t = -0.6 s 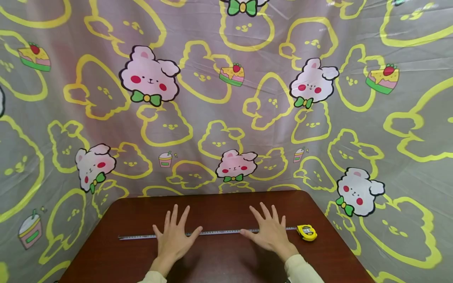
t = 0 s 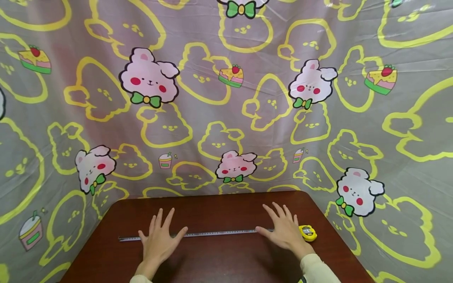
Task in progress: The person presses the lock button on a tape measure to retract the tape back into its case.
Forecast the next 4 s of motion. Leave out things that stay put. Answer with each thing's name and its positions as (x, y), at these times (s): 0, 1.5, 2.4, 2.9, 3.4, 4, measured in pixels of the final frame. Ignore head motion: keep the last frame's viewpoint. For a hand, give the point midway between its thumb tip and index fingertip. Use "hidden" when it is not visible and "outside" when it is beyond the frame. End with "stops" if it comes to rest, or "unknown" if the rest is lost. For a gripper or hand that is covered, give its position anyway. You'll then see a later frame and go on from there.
yellow tape measure: (308, 233) (308, 233) (303, 231) (305, 232) (307, 228) (314, 216)
left hand: (179, 218) (128, 228) (125, 239) (122, 240) (117, 235) (112, 224)
right hand: (259, 216) (298, 223) (300, 230) (301, 231) (302, 227) (307, 214)

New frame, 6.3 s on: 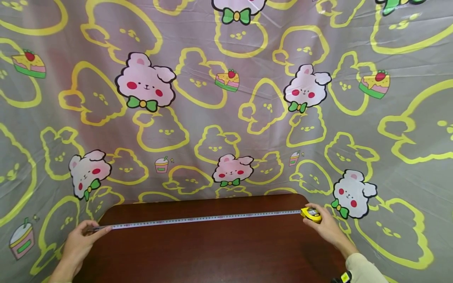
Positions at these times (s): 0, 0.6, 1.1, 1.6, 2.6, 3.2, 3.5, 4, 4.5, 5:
yellow tape measure: (311, 214) (309, 215) (306, 216) (304, 216) (297, 219) (292, 220) (290, 221) (286, 222) (281, 224) (278, 224)
left hand: (104, 228) (105, 229) (109, 229) (112, 230) (117, 231) (122, 232) (124, 232) (127, 233) (132, 233) (135, 233)
right hand: (304, 213) (302, 214) (299, 215) (297, 216) (290, 219) (284, 220) (282, 221) (278, 223) (273, 224) (270, 225)

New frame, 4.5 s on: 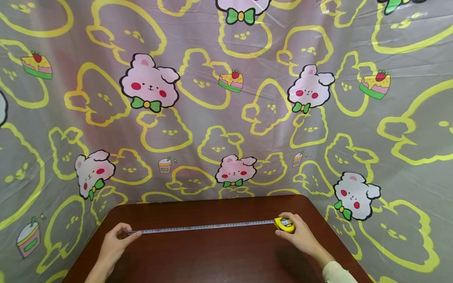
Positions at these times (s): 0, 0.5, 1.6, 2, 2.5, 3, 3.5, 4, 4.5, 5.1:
yellow tape measure: (285, 225) (282, 225) (276, 227) (275, 227) (273, 228) (270, 228) (268, 228) (266, 228) (264, 228) (260, 229)
left hand: (136, 232) (139, 232) (147, 232) (149, 232) (153, 232) (157, 230) (161, 230) (163, 231) (167, 232) (170, 233)
right hand: (277, 225) (274, 226) (269, 228) (266, 228) (265, 230) (262, 229) (261, 230) (259, 229) (256, 230) (252, 231)

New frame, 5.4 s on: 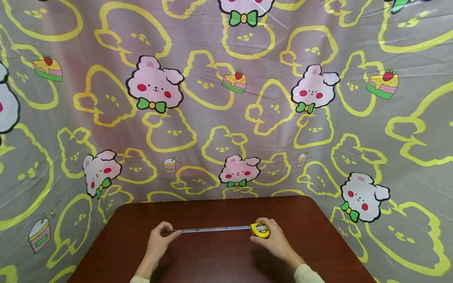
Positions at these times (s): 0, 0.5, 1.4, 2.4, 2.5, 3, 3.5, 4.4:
yellow tape measure: (260, 230) (257, 230) (251, 233) (241, 236) (240, 236) (237, 237) (232, 240) (232, 238)
left hand: (177, 231) (181, 232) (190, 234) (202, 236) (203, 236) (208, 237) (218, 237) (222, 233)
right hand: (253, 231) (250, 232) (243, 235) (233, 238) (233, 238) (229, 239) (225, 242) (225, 239)

